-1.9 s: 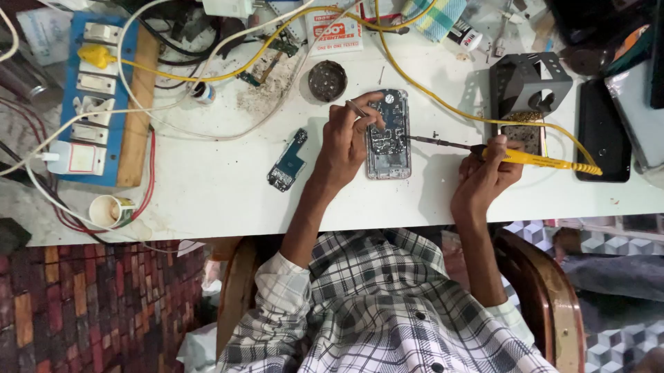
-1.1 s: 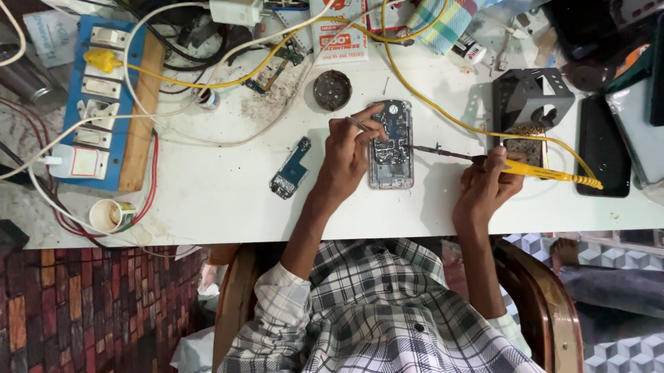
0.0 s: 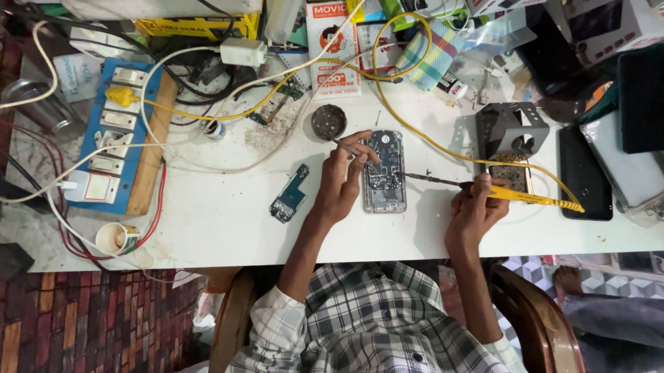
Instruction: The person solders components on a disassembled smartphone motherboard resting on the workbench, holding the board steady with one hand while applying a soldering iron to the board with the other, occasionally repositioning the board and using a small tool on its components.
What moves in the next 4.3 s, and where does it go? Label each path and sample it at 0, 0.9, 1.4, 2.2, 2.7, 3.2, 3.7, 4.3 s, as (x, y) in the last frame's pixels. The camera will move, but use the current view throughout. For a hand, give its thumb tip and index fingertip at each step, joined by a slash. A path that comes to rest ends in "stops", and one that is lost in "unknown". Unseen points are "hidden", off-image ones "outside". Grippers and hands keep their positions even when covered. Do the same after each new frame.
left hand: (362, 154)/(368, 136) (355, 147)/(370, 140) (356, 155)/(359, 151) (352, 169)/(368, 138) (358, 158)/(366, 134) (357, 164)/(371, 136) (361, 159)/(375, 133) (364, 159)/(375, 133)

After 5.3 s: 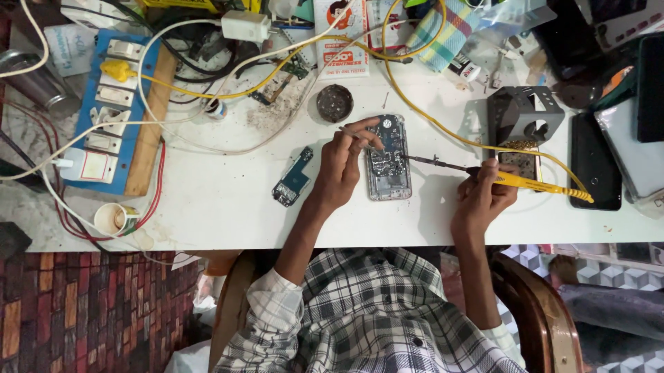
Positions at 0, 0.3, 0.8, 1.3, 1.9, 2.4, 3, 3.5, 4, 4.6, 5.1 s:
metal tweezers: (353, 136) (354, 138) (355, 138) (352, 136) (353, 133) (355, 135) (356, 133) (362, 134) stops
left hand: (362, 137)/(374, 123) (357, 142)/(369, 130) (364, 142)/(377, 125) (357, 139)/(372, 131) (366, 136)/(374, 118) (364, 137)/(373, 126) (363, 138)/(373, 134) (369, 138)/(378, 138) (371, 141)/(376, 143) (367, 143)/(379, 137) (368, 142)/(375, 141)

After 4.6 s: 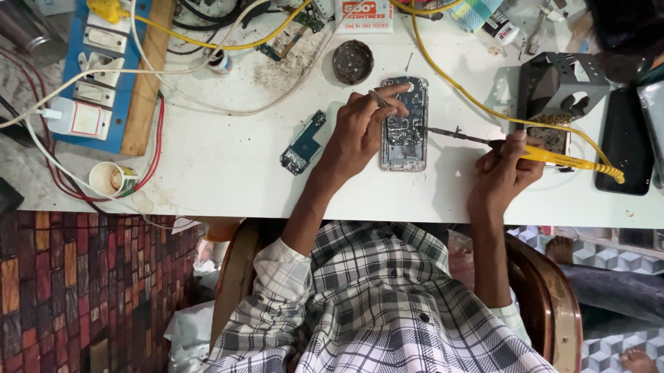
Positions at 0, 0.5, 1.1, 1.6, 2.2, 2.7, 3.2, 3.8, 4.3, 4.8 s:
left hand: (381, 111)/(396, 104) (383, 110)/(390, 109) (385, 111)/(392, 109) (383, 112)/(399, 101) (388, 109)/(408, 86) (385, 109)/(403, 91) (387, 109)/(405, 84) (382, 108)/(402, 85) stops

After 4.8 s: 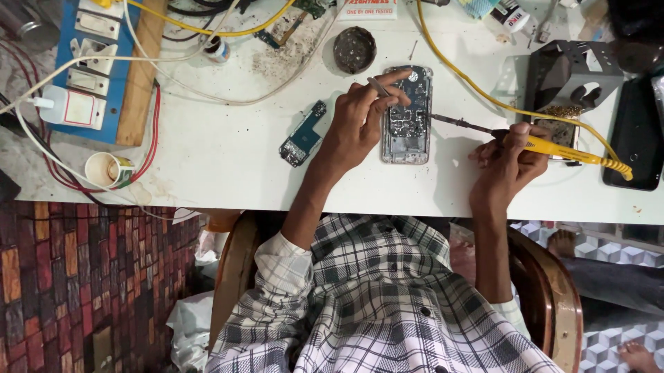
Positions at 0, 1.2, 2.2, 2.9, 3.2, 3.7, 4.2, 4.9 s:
left hand: (384, 100)/(403, 77) (386, 103)/(402, 94) (386, 102)/(406, 79) (389, 101)/(406, 88) (386, 104)/(404, 90) (387, 104)/(400, 95) (389, 103)/(405, 95) (388, 99)/(406, 73)
right hand: (525, 130)/(515, 133) (537, 132)/(521, 140) stops

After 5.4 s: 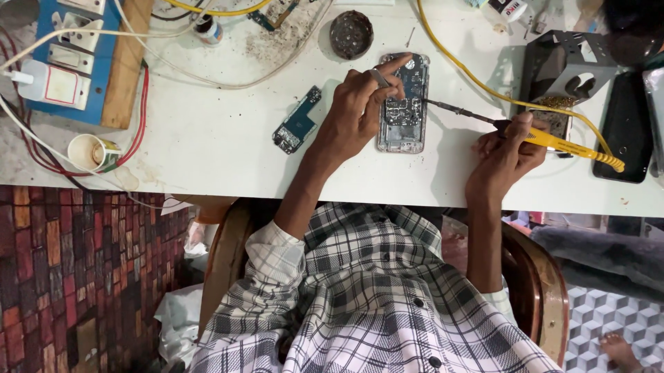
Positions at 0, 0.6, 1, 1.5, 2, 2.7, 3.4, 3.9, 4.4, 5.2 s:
yellow soldering iron: (533, 136) (536, 138) (530, 133) (532, 138) (531, 133) (533, 135) (534, 138) (531, 134) (539, 137) (525, 157)
left hand: (387, 89)/(407, 62) (385, 87)/(404, 60) (382, 87)/(401, 61) (383, 85)/(400, 69) (385, 88)/(402, 59) (386, 89)/(403, 59) (381, 86)/(400, 60) (382, 84)/(400, 58) (385, 87)/(401, 70) (377, 97)/(387, 95)
right hand: (527, 117)/(512, 130) (532, 120)/(515, 133) (525, 116)/(511, 126) (530, 118)/(516, 131) (526, 116)/(511, 127) (531, 118)/(514, 132) (531, 121)/(517, 128) (526, 117)/(511, 128) (541, 123)/(522, 127) (526, 144)/(510, 147)

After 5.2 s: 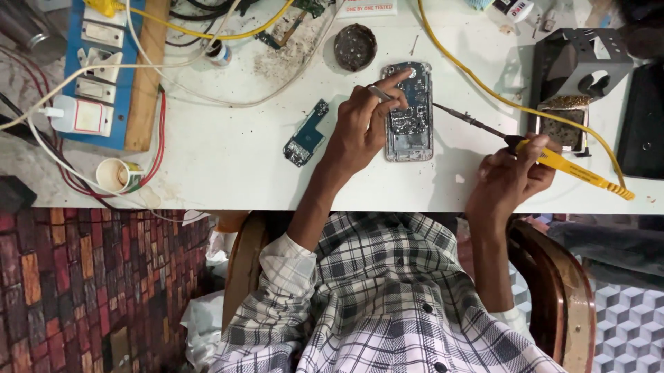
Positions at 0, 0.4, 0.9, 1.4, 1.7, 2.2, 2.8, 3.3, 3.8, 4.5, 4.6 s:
left hand: (386, 103)/(395, 101) (391, 97)/(398, 86) (388, 99)/(397, 98) (389, 105)/(405, 92) (387, 107)/(406, 78) (389, 103)/(407, 73) (392, 101)/(406, 92) (394, 101)/(404, 100) (393, 101)/(409, 79) (389, 100)/(405, 76) (386, 103)/(403, 76)
right hand: (542, 142)/(526, 146) (529, 135)/(518, 147) (528, 139)/(517, 147) (529, 141)/(520, 151) (527, 140)/(519, 153) (530, 139)/(523, 152) (528, 140)/(519, 151) (524, 134)/(514, 150) (529, 135)/(523, 150) (522, 135)/(512, 145) (525, 136)/(516, 146)

